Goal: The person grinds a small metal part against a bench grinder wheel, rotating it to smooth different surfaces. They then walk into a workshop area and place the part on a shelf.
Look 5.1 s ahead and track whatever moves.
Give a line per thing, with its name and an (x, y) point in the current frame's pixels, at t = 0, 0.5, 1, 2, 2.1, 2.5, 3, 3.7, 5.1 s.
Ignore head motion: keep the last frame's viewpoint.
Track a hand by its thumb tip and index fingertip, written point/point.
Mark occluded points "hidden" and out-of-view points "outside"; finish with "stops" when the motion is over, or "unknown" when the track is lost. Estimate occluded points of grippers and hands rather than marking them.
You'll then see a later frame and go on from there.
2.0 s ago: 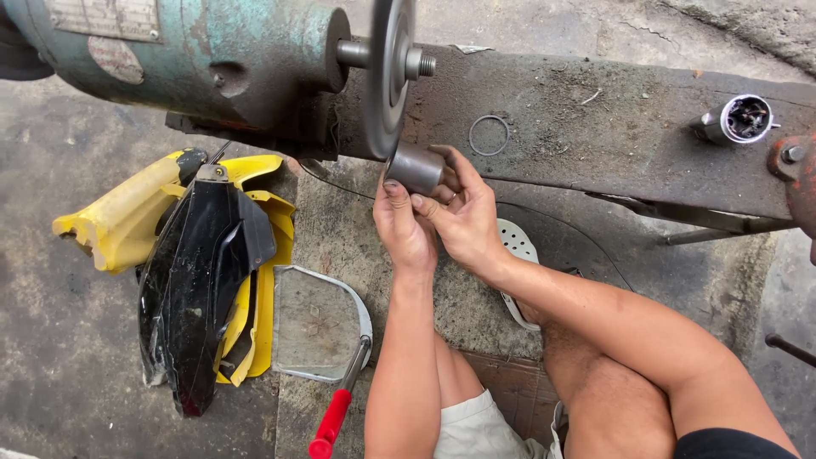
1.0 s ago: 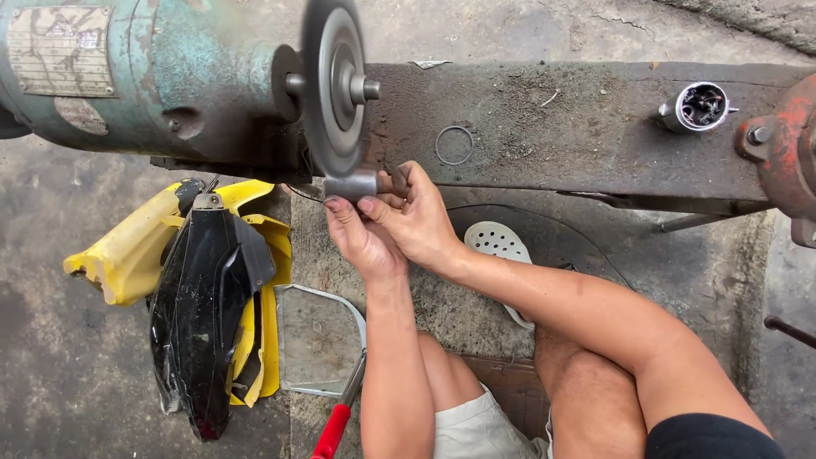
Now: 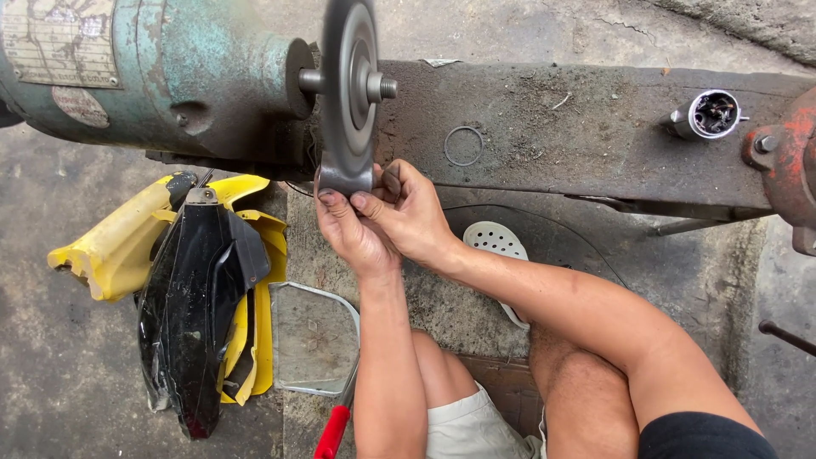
cylindrical metal part: (345, 177) (368, 177) (356, 182) (374, 185) (374, 185) (387, 173) (371, 185) (338, 182) (375, 183)
left hand: (329, 189)/(330, 164) (348, 190)/(350, 160) (340, 195)/(342, 166) (350, 192)/(343, 166) (352, 190)/(344, 165) (369, 183)/(360, 163) (344, 193)/(353, 171) (319, 193)/(312, 165) (350, 192)/(360, 160)
right hand: (368, 192)/(398, 188) (385, 194)/(416, 193) (391, 199)/(420, 193) (381, 200)/(410, 195) (381, 199)/(412, 195) (396, 192)/(426, 188) (376, 205)/(409, 190) (347, 203)/(387, 183) (381, 206)/(424, 189)

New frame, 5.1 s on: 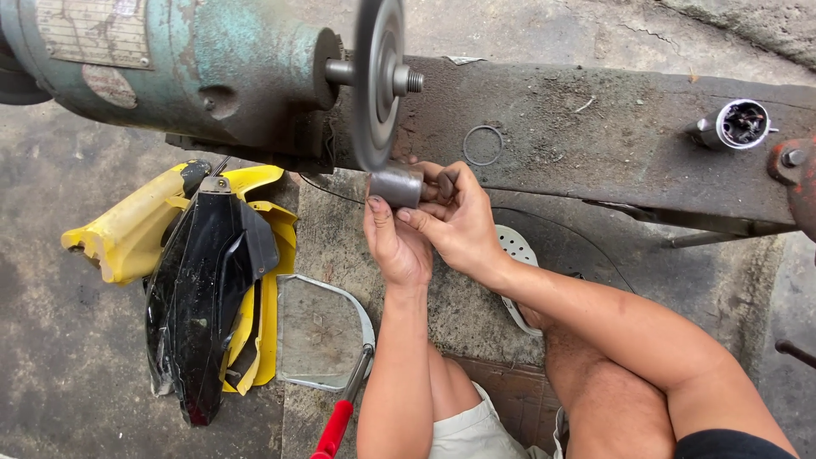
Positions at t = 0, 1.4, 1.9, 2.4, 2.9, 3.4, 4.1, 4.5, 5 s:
cylindrical metal part: (395, 186) (387, 190) (382, 182) (362, 171) (367, 172) (378, 177) (360, 169) (382, 178) (374, 183)
left hand: (370, 194)/(381, 163) (361, 197)/(373, 173) (354, 187)/(359, 161) (335, 180)/(339, 155) (342, 179)/(346, 155) (355, 179)/(359, 155) (343, 178)/(349, 168) (355, 183)/(371, 155) (345, 192)/(361, 161)
right hand: (400, 210)/(444, 195) (397, 215)/(437, 189) (387, 207)/(431, 186) (366, 196)/(411, 178) (370, 197)/(417, 180) (384, 203)/(431, 186) (370, 192)/(418, 176) (390, 200)/(440, 185) (386, 210)/(433, 193)

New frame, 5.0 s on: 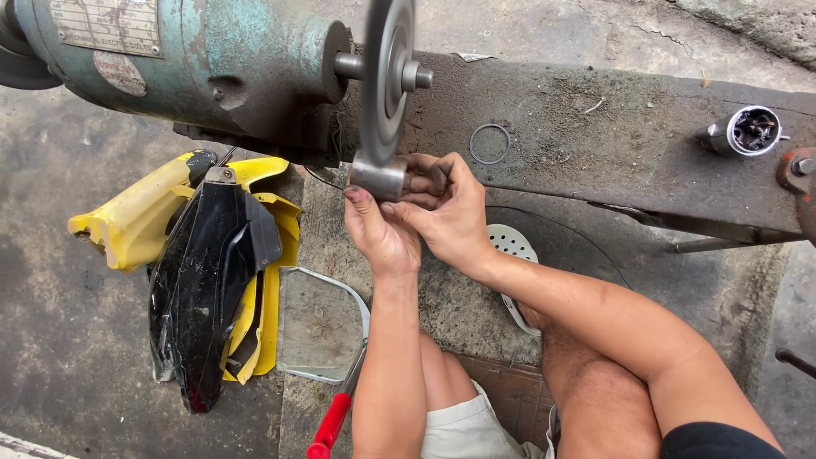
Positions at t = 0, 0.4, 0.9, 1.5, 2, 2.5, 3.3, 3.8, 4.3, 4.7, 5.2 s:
cylindrical metal part: (379, 177) (367, 172) (376, 168) (404, 180) (397, 182) (399, 179) (397, 176) (389, 173) (371, 175) (358, 177) (371, 174)
left hand: (349, 185)/(366, 155) (336, 182)/(356, 156) (347, 177)/(357, 149) (374, 185)/(399, 159) (372, 192)/(377, 158) (379, 189)/(382, 158) (375, 183)/(378, 153) (360, 176)/(372, 147) (347, 172)/(346, 149) (335, 179)/(332, 159) (342, 177)/(351, 152)
right hand: (390, 204)/(437, 188) (376, 199)/(426, 180) (382, 196)/(428, 179) (416, 197)/(458, 206) (406, 208)/(421, 165) (406, 207)/(422, 177) (404, 207)/(421, 179) (393, 196)/(419, 157) (383, 193)/(426, 174) (376, 197)/(419, 178) (381, 195)/(426, 181)

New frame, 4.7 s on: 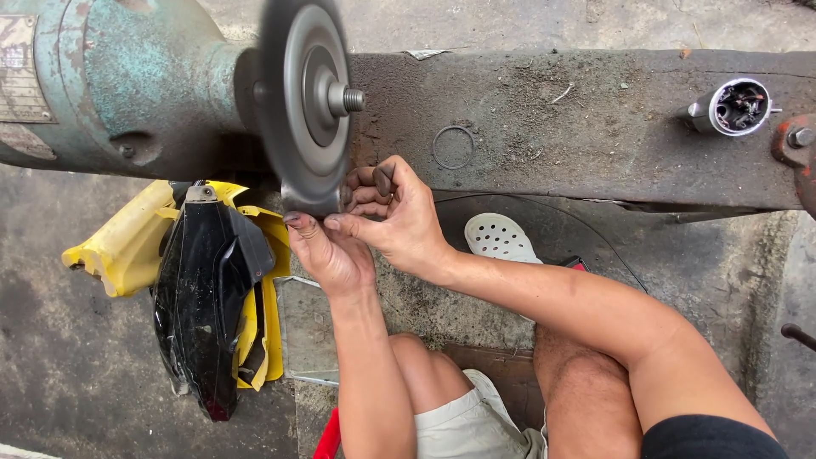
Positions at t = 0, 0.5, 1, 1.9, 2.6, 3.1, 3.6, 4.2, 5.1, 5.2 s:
cylindrical metal part: (314, 199) (327, 194) (323, 192) (359, 194) (355, 191) (342, 189) (326, 182) (338, 180) (361, 183) (364, 183)
left hand: (292, 202)/(287, 181) (296, 201)/(305, 171) (298, 200)/(297, 169) (350, 215)/(344, 182) (339, 209)/(324, 170) (324, 203)/(310, 168) (310, 200)/(296, 166) (324, 195)/(308, 162) (348, 199)/(328, 166) (351, 196)/(331, 164)
right hand: (332, 221)/(379, 192) (339, 218)/(387, 195) (342, 208)/(383, 194) (384, 216)/(410, 193) (364, 219)/(374, 167) (350, 208)/(365, 166) (339, 201)/(373, 178) (349, 199)/(385, 182) (374, 205)/(400, 182) (376, 204)/(398, 172)

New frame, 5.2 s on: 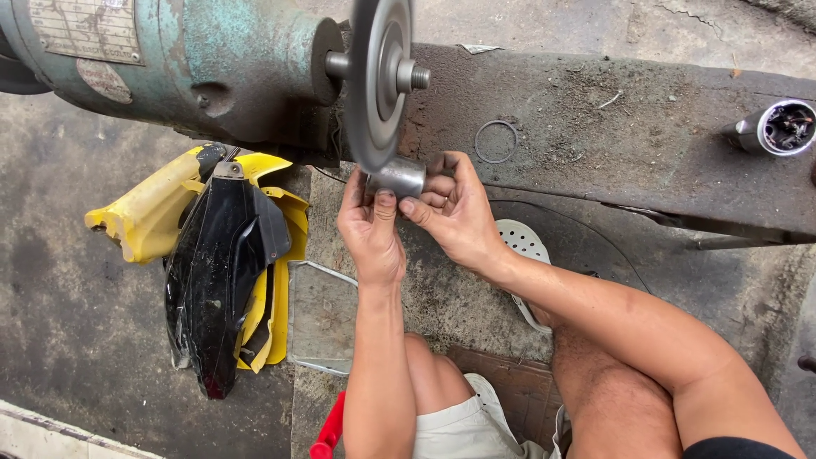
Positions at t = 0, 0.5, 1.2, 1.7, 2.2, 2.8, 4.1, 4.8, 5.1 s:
cylindrical metal part: (398, 177) (389, 173) (386, 171) (399, 175) (393, 178) (379, 195) (388, 181) stops
left hand: (385, 188)/(367, 156) (382, 183)/(360, 159) (379, 182)/(357, 158) (386, 181)/(372, 163) (377, 189)/(372, 159) (376, 222)/(355, 168) (408, 193)/(380, 174) (408, 184)/(387, 172) (411, 186)/(388, 170)
right hand: (407, 200)/(431, 171) (398, 191)/(408, 163) (396, 189)/(407, 161) (409, 194)/(419, 169) (398, 208)/(417, 164) (395, 225)/(411, 172) (386, 202)/(398, 168) stops

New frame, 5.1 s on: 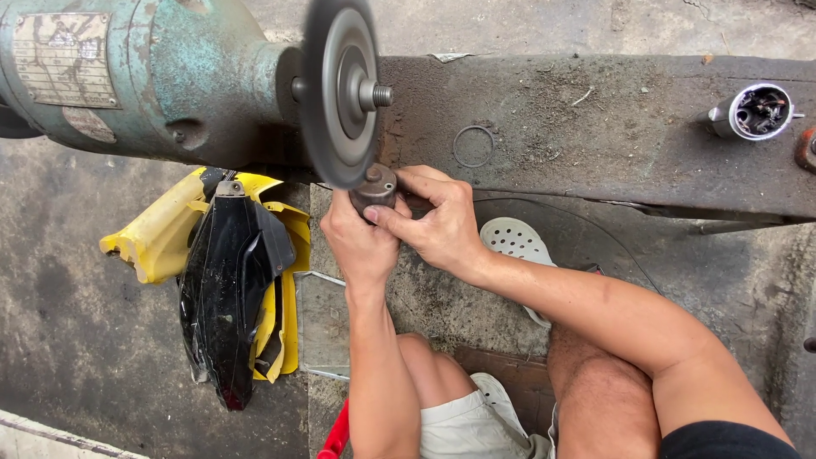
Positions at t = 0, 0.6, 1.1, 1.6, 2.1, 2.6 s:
cylindrical metal part: (374, 189) (379, 197) (377, 195) (383, 191) (375, 191) (365, 208)
left hand: (396, 197)/(372, 184) (400, 206)/(380, 188) (399, 208)/(386, 188) (405, 204)/(394, 188) (397, 200)/(382, 188) (385, 207)/(352, 188)
right hand: (372, 212)/(382, 177) (378, 222)/(392, 188) (374, 219)/(397, 190) (378, 213)/(403, 189) (371, 217)/(393, 189) (364, 230)/(371, 188)

